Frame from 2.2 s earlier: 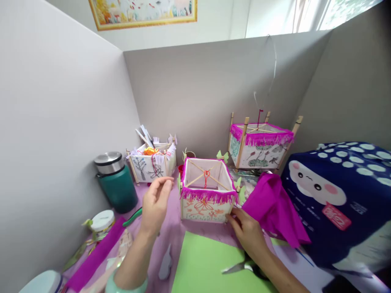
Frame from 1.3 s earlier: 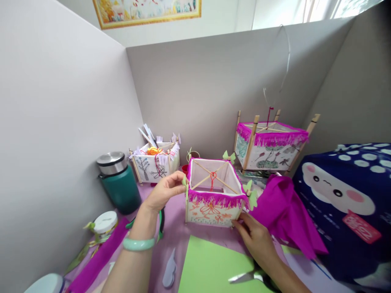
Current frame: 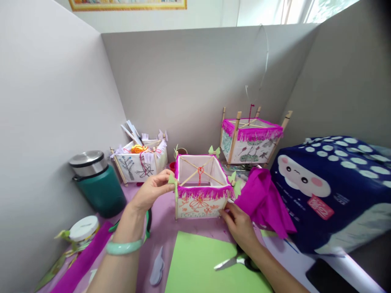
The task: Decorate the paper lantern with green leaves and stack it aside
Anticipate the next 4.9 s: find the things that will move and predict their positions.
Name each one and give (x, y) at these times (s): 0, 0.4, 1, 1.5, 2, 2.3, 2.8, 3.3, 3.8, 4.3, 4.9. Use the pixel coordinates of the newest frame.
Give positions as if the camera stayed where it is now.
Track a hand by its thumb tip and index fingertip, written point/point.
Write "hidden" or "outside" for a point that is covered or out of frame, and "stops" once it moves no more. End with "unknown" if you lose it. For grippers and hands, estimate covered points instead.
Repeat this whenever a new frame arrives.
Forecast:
left hand: (177, 186)/(178, 186) (176, 184)/(178, 185) (175, 184)/(175, 187) (175, 184)/(175, 177) (174, 187)/(172, 184) (177, 186)/(174, 182) (176, 186)/(176, 184) (177, 185)/(176, 182) (178, 186)/(174, 180) (172, 180)/(170, 174) (177, 152)/(177, 149)
right hand: (223, 210)/(220, 207) (240, 185)/(234, 182) (236, 186)/(231, 181) (235, 186)/(231, 185) (235, 186)/(231, 185) (235, 186)/(231, 185) (235, 187)/(231, 186) (233, 185)/(230, 184) (233, 185)/(229, 182) (246, 174)/(237, 171) (215, 157)/(217, 149)

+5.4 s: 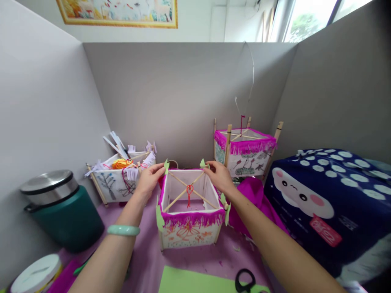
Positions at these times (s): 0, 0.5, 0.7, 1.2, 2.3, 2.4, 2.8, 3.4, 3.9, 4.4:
paper lantern with pink fringe and green leaves: (191, 211) (191, 211) (191, 211) (191, 213) (166, 201) (165, 201) (164, 206) (160, 201) (175, 208) (181, 206)
left hand: (168, 168)/(168, 164) (168, 168)/(168, 166) (166, 168)/(165, 163) (152, 220)/(153, 218) (140, 226)/(141, 223) (142, 226)/(141, 224) (143, 228)/(146, 222) (133, 229)/(132, 233) (148, 236)/(149, 236) (149, 241)/(154, 244)
right hand: (205, 168)/(204, 165) (205, 166)/(203, 168) (205, 168)/(203, 167) (235, 219)/(225, 215) (189, 250)/(192, 256) (178, 264)/(184, 270) outside/(166, 277) (187, 267)/(182, 265) (205, 239)/(202, 234) (204, 234)/(204, 230)

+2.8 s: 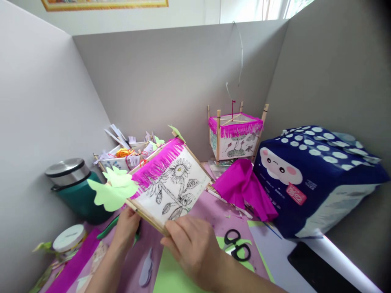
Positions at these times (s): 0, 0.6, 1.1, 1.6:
paper lantern with pink fringe and green leaves: (164, 183) (161, 181) (175, 187) (179, 186)
left hand: (147, 201)/(151, 198) (140, 203)/(140, 207) (153, 209)/(154, 210) (154, 212)/(158, 215)
right hand: (164, 240)/(166, 227) (184, 226)/(180, 225) (200, 209)/(198, 206) (200, 206)/(200, 204)

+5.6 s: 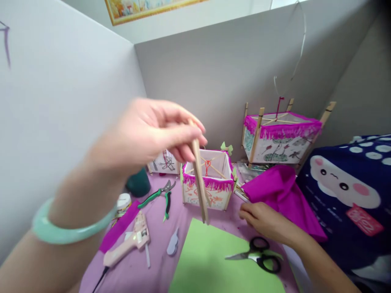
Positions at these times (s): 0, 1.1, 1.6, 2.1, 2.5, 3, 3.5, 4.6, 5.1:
bunch of wooden sticks: (199, 175) hidden hidden (214, 216) (229, 207) (207, 225) (197, 223) (160, 194) (166, 190)
thin wooden stick: hidden hidden hidden (162, 99) (188, 190) hidden hidden hidden hidden
left hand: (212, 146)/(209, 148) (181, 129)/(179, 129) unknown

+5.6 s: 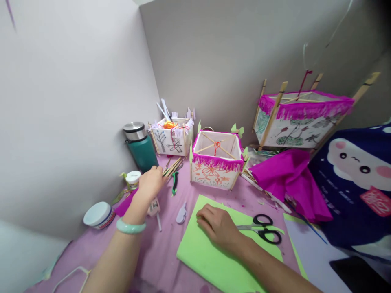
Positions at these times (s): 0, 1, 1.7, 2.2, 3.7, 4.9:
bunch of wooden sticks: (169, 170) (171, 179) stops
pink hot glue gun: (153, 207) (146, 209) (147, 213) (108, 214) (119, 184) (119, 184)
folded magenta crepe paper strip: (124, 204) (124, 204) (124, 204) (124, 204) (139, 191) (233, 211)
large magenta crepe paper sheet: (290, 181) (290, 181) (290, 181) (290, 181) (290, 181) (281, 178)
left hand: (166, 176)/(162, 174) (132, 228)/(132, 219) (139, 227)/(138, 219) (94, 234)/(92, 223) (133, 196)/(130, 191) (237, 196)/(234, 203)
right hand: (200, 219)/(199, 221) (200, 219)/(199, 223) (200, 220)/(198, 223) (199, 220)/(199, 224) (200, 220)/(199, 224) (304, 161)/(306, 159)

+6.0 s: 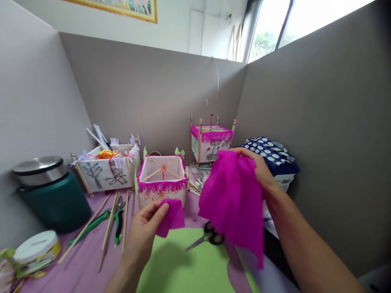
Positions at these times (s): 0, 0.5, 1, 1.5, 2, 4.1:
large magenta crepe paper sheet: (233, 199) (206, 208) (197, 219) (201, 227) (186, 227) (91, 146)
left hand: (169, 205)/(170, 204) (208, 196)/(201, 181) (187, 198)/(187, 188) (203, 214)/(199, 207) (185, 208)/(184, 204) (140, 130)/(140, 123)
right hand: (233, 161)/(226, 158) (210, 179)/(202, 168) (192, 211)/(200, 181) (193, 225)/(183, 216) (183, 242)/(175, 223) (161, 262)/(155, 260)

